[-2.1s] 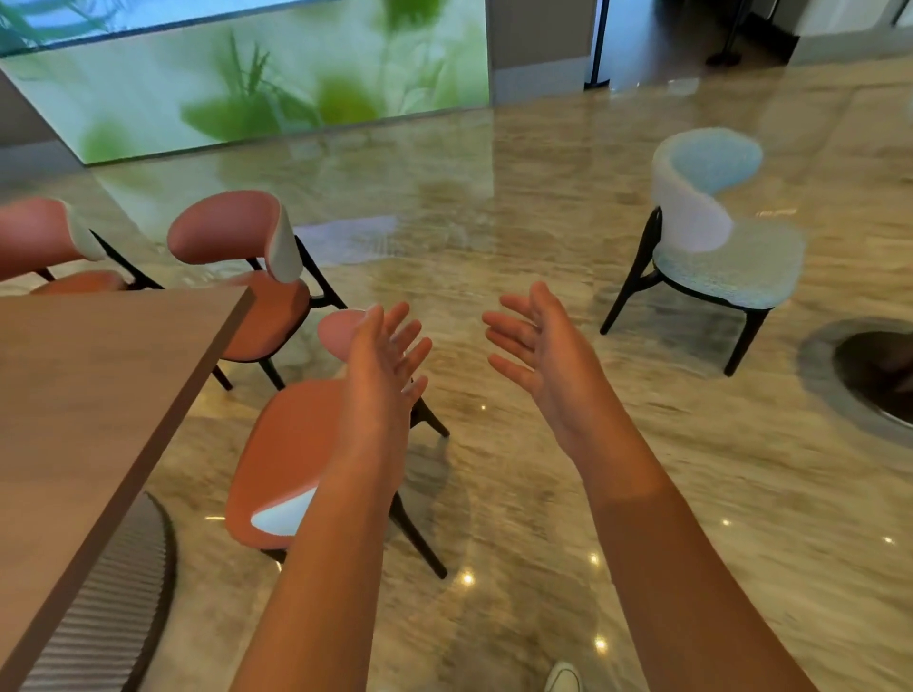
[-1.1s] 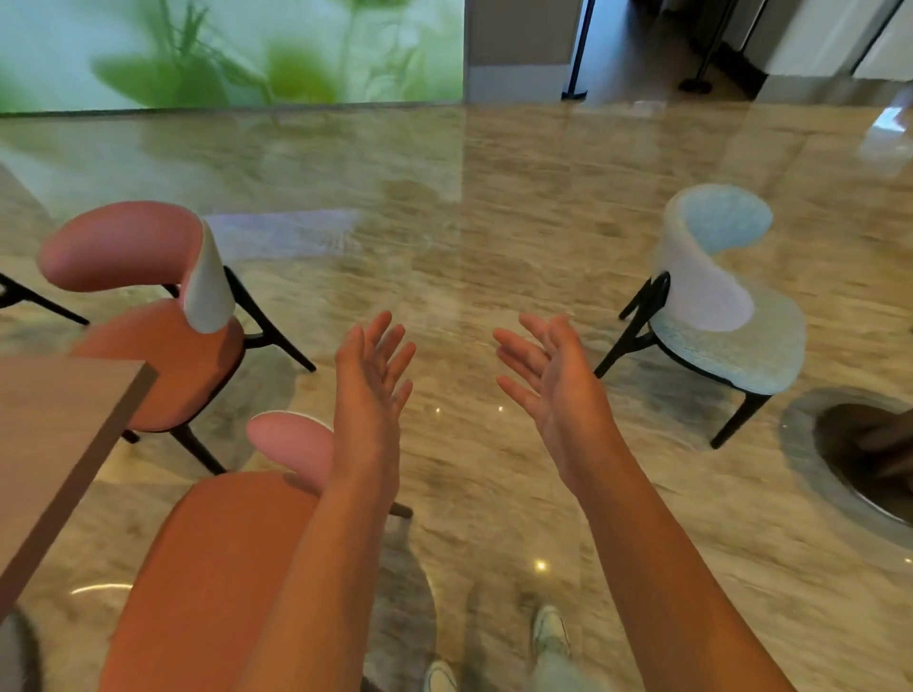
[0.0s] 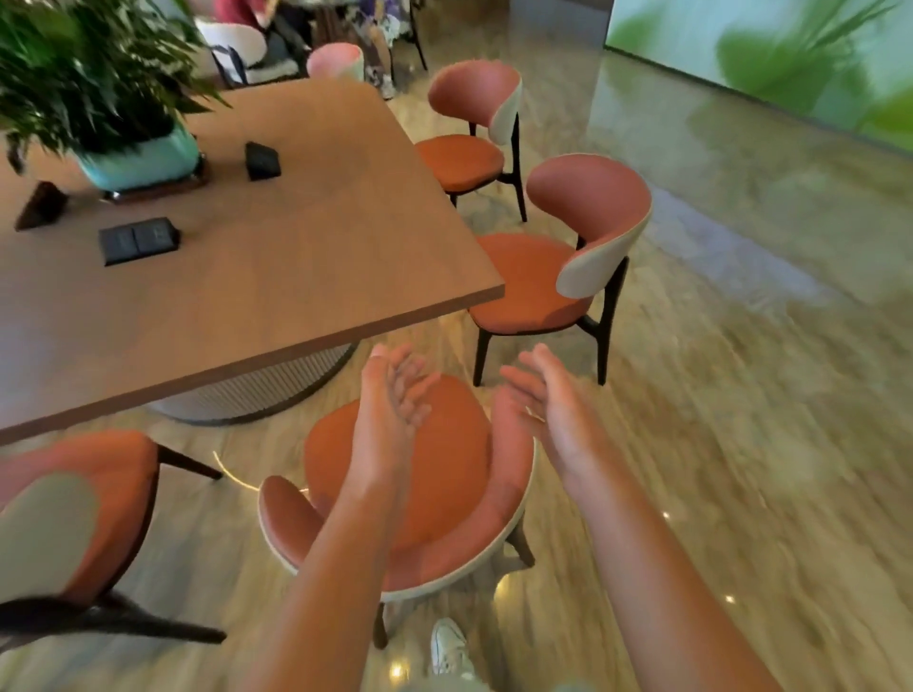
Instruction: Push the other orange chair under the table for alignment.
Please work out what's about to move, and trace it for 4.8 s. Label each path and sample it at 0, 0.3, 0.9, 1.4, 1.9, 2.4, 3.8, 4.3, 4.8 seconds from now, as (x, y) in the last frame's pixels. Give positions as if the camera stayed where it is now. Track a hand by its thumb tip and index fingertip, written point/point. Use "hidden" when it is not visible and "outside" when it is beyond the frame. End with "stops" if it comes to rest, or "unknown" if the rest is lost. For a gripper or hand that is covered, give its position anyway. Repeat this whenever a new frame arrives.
left hand: (379, 350)/(416, 340) (333, 377)/(367, 368) (314, 491)/(348, 482) (333, 532)/(352, 540) (351, 574)/(354, 590) (376, 579)/(376, 588) stops
right hand: (535, 349)/(519, 352) (486, 360)/(475, 367) (466, 414)/(462, 427) (481, 468)/(494, 482) (496, 505)/(521, 504) (489, 515)/(504, 515) stops

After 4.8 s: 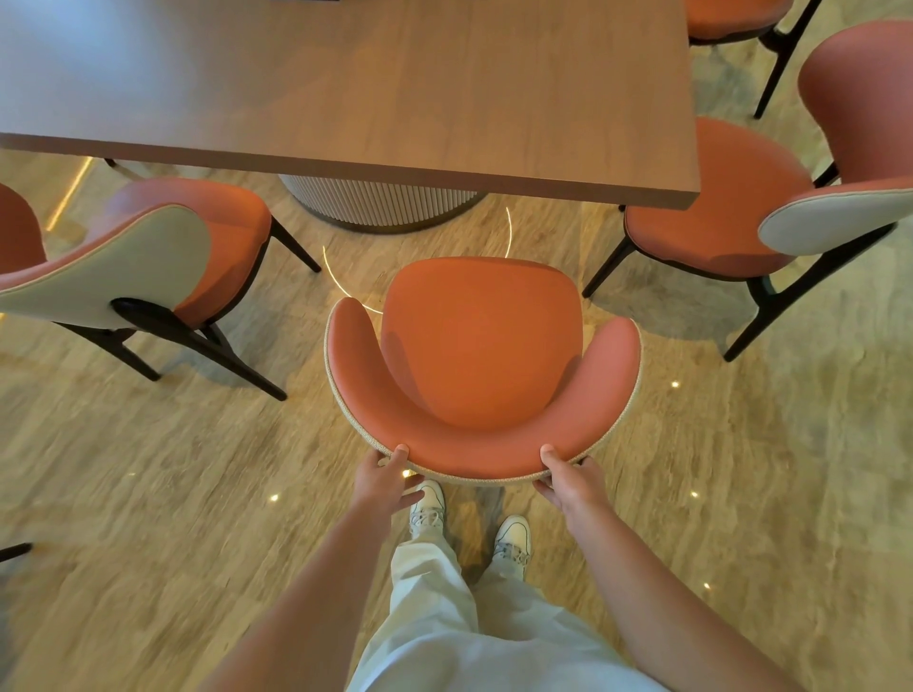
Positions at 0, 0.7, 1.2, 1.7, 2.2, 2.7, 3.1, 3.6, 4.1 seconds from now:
orange chair with curved backrest: (484, 378) (483, 376) (481, 376) (480, 375) (474, 372) (445, 339) (428, 328) (429, 330) (438, 326)
left hand: (403, 446)/(403, 447) (416, 436)/(414, 448) (416, 434)/(414, 445) (423, 430)/(417, 446) (421, 429)/(414, 442) (370, 376)/(364, 388) (347, 358)/(339, 371) (350, 353)/(340, 372) (364, 362)/(350, 381)
right hand: (542, 448)/(554, 456) (536, 442)/(542, 447) (536, 441)/(541, 445) (536, 420)/(543, 440) (535, 428)/(551, 441) (484, 394)/(503, 408) (449, 386)/(470, 403) (453, 376)/(470, 399) (498, 366)/(521, 375)

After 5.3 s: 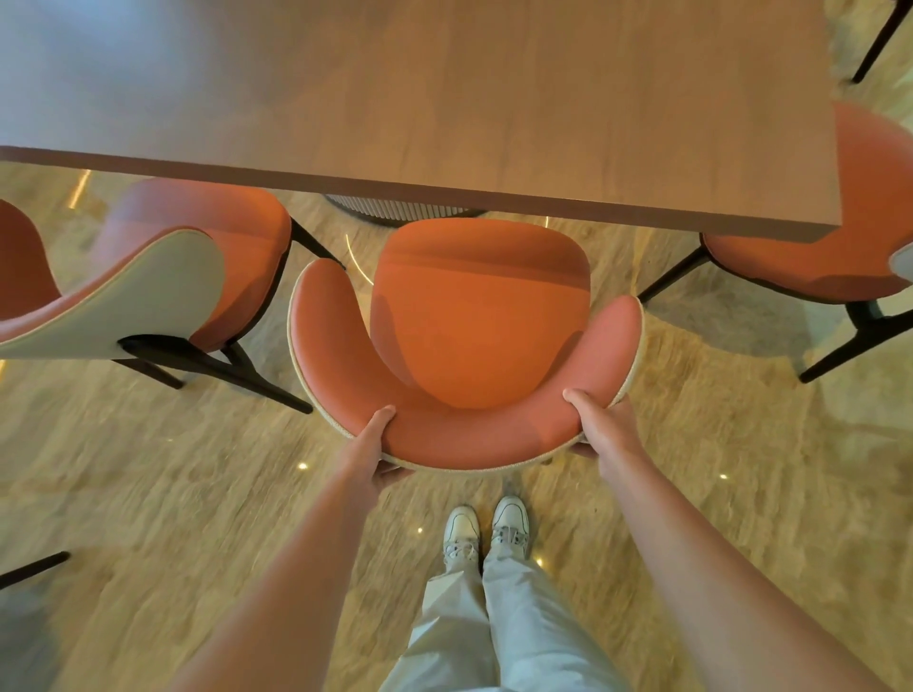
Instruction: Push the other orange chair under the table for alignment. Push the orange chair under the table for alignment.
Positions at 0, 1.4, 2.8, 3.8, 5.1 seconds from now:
orange chair with curved backrest: (472, 354) (418, 342) (436, 343) (456, 262) (456, 262)
left hand: (400, 410)/(386, 427) (327, 393)/(337, 400) (357, 398)/(349, 397) (297, 312)/(317, 314) outside
right hand: (566, 389)/(584, 388) (465, 422)/(485, 428) (503, 426)/(514, 431) (514, 366)/(520, 367) unknown

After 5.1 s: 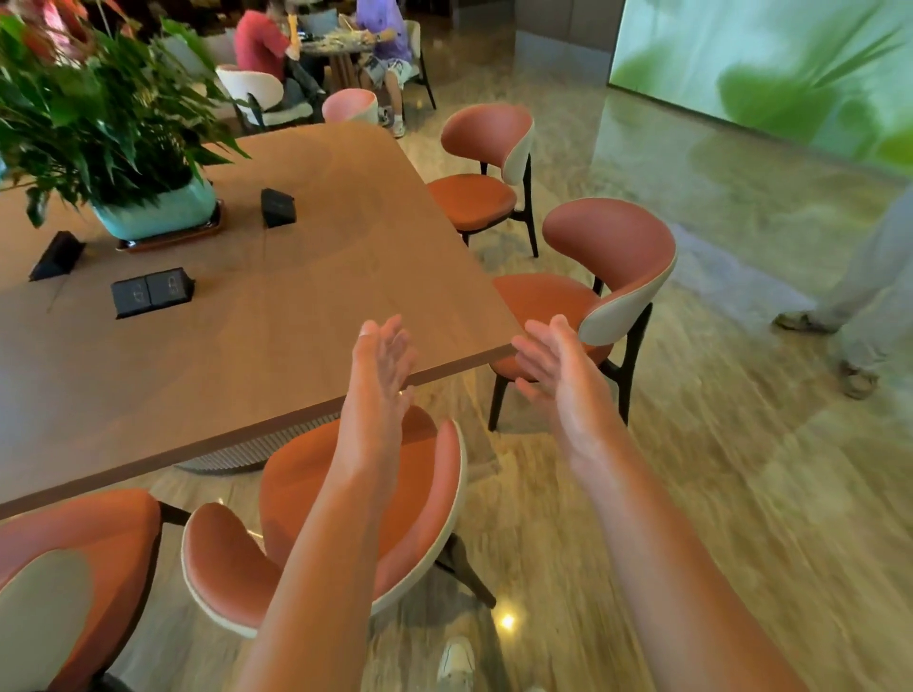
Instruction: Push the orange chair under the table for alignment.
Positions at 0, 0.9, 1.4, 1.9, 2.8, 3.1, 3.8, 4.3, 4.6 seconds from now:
left hand: (369, 323)/(400, 313) (610, 216)/(633, 232) (853, 183)/(852, 200) (828, 169)/(834, 184) (823, 113)/(834, 127) (827, 90)/(831, 103) (746, 62)/(742, 74) (676, 78)/(671, 90) (670, 87)/(657, 101)
right hand: (554, 318)/(528, 319) (755, 252)/(718, 250) outside outside (910, 118)/(882, 129) (894, 96)/(865, 110) (791, 64)/(766, 84) (699, 76)/(681, 91) (668, 83)/(651, 101)

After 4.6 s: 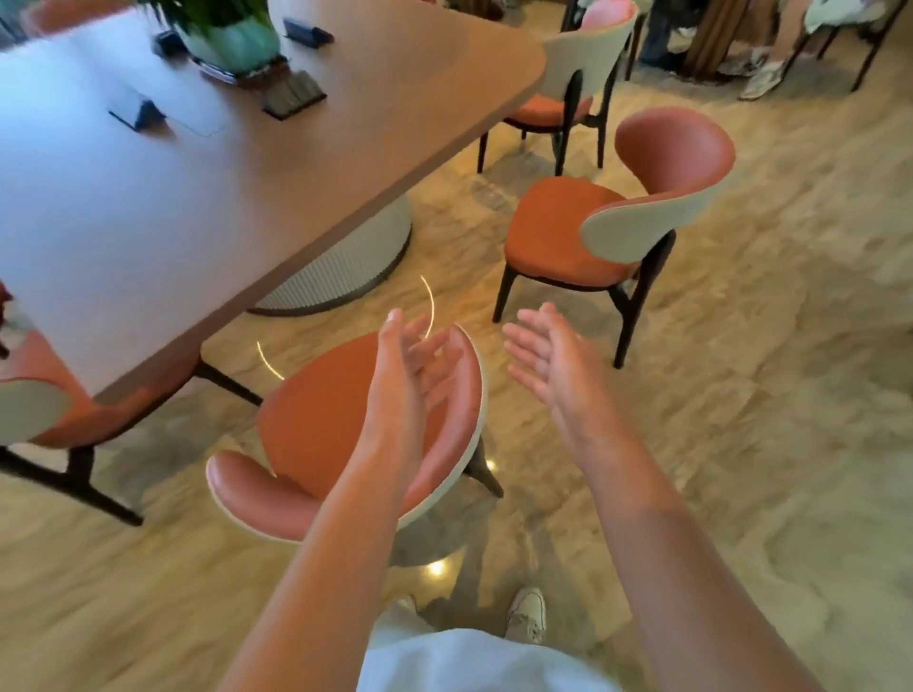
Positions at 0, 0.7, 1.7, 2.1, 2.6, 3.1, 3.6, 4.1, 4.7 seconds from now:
orange chair with curved backrest: (354, 435) (354, 435) (373, 442) (372, 443) (377, 445) (384, 413) (396, 377) stops
left hand: (396, 310)/(436, 317) (245, 432)/(287, 430) (299, 526)/(293, 538) (300, 523)/(292, 544) (327, 503)/(332, 523) (358, 466)/(355, 482) (407, 413)/(408, 420) (393, 407)/(395, 431) (388, 418)/(390, 437)
right hand: (541, 306)/(519, 311) (378, 368)/(375, 374) (420, 463)/(465, 447) (419, 472)/(440, 475) (426, 446)/(452, 454) (448, 398)/(464, 398) (468, 339)/(479, 335) (465, 337)/(482, 343) (462, 324)/(484, 333)

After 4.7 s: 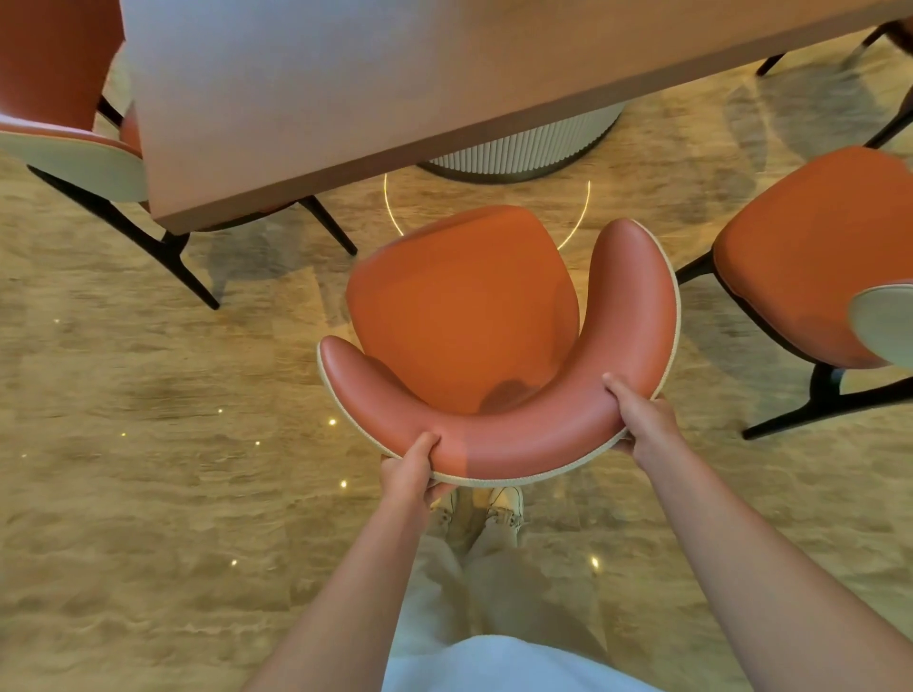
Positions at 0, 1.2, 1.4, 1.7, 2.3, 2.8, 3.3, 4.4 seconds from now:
orange chair with curved backrest: (485, 351) (426, 317) (434, 306) (437, 305) (437, 318) (453, 355) stops
left hand: (441, 437)/(432, 453) (359, 380)/(346, 392) (374, 374)/(364, 389) (375, 366)/(355, 386) (337, 347)/(342, 364) (250, 260)/(308, 245) (92, 7)/outside unknown
right hand: (602, 374)/(623, 392) (528, 365)/(549, 375) (540, 347)/(562, 357) (540, 343)/(558, 354) (539, 344)/(564, 354) (536, 251)/(521, 232) (834, 67)/(726, 54) unknown

